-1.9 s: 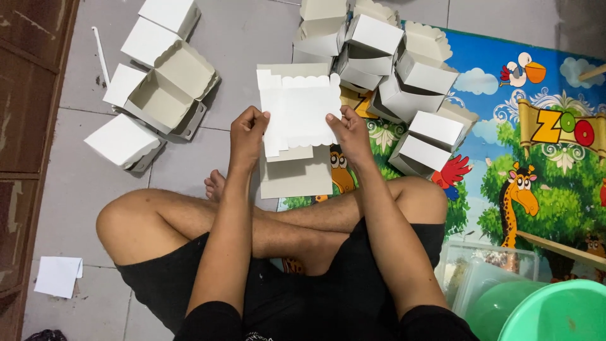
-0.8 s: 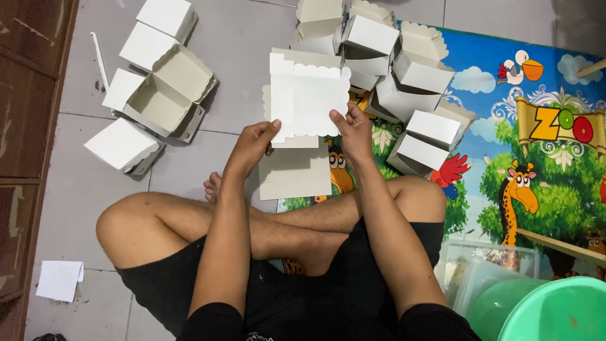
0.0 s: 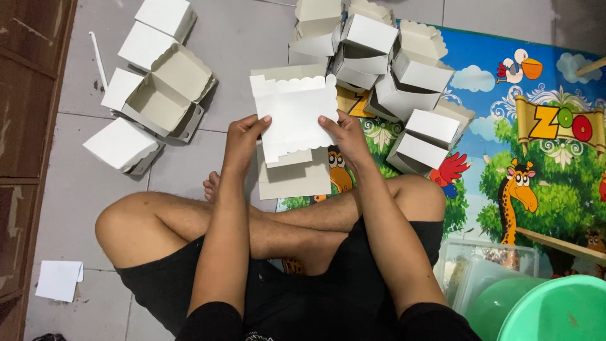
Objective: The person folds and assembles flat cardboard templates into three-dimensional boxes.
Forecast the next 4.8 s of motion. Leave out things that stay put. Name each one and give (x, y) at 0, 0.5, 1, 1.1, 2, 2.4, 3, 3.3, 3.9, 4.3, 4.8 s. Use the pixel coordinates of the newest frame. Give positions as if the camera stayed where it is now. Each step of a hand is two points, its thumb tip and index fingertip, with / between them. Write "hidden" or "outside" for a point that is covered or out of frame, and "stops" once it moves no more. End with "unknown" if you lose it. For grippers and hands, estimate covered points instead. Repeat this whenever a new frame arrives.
white scalloped cardboard box template: (294, 116) (297, 124) (283, 133) (283, 138) (295, 170) (299, 190) (299, 193) (302, 187) (299, 191) (293, 191) (294, 187)
left hand: (267, 120)/(270, 122) (266, 111)/(275, 117) (252, 114)/(256, 112) (263, 125)/(264, 119) (276, 139)/(274, 128) (284, 152)/(288, 139) (278, 152)/(288, 142) (267, 133)/(280, 130) (285, 153)/(289, 147) stops
right hand: (320, 120)/(320, 117) (330, 114)/(335, 104) (308, 167)/(294, 166) (304, 173)/(293, 173) (333, 131)/(325, 112) (315, 151)/(310, 117) (309, 154)/(305, 143) (308, 140)/(298, 134) (310, 150)/(308, 153) (302, 155)/(304, 157) (299, 146)/(300, 151)

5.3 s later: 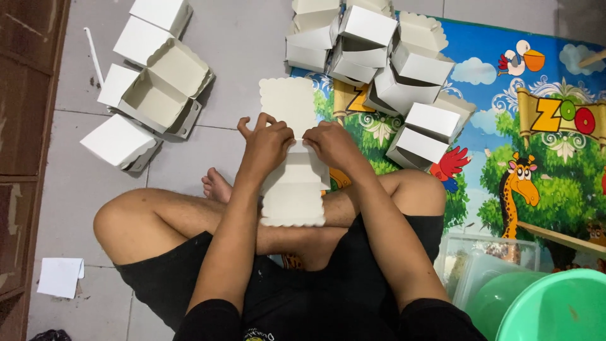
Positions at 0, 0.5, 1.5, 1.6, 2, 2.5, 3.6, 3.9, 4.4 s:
white scalloped cardboard box template: (294, 182) (291, 174) (283, 109) (285, 113) (303, 117) (303, 135) (265, 103) (258, 99) (262, 94)
left hand: (291, 141)/(292, 141) (291, 135)/(288, 140) (234, 108)/(243, 113) (231, 111)/(240, 116) (260, 118)/(235, 101) (262, 132)/(258, 110) (250, 123)/(222, 104) (314, 149)/(292, 133) (303, 148)/(299, 134)
right hand: (307, 140)/(304, 141) (308, 137)/(307, 139) (325, 107)/(339, 88) (323, 111)/(333, 95) (346, 102)/(352, 94) (348, 107)/(355, 89) (296, 136)/(295, 121) (401, 182)/(397, 134) (591, 308)/(601, 293)

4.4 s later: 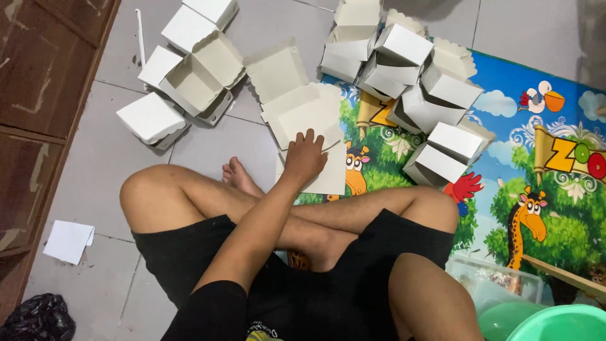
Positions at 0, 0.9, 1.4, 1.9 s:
white scalloped cardboard box template: (292, 99) (297, 113) (285, 103) (297, 106)
left hand: (323, 155)/(319, 142) (317, 151)/(314, 145) (312, 139)/(313, 136) (320, 133)/(326, 133)
right hand: outside/(597, 337) (335, 138)/(338, 144) (327, 141)/(327, 137) (331, 138)/(332, 132)

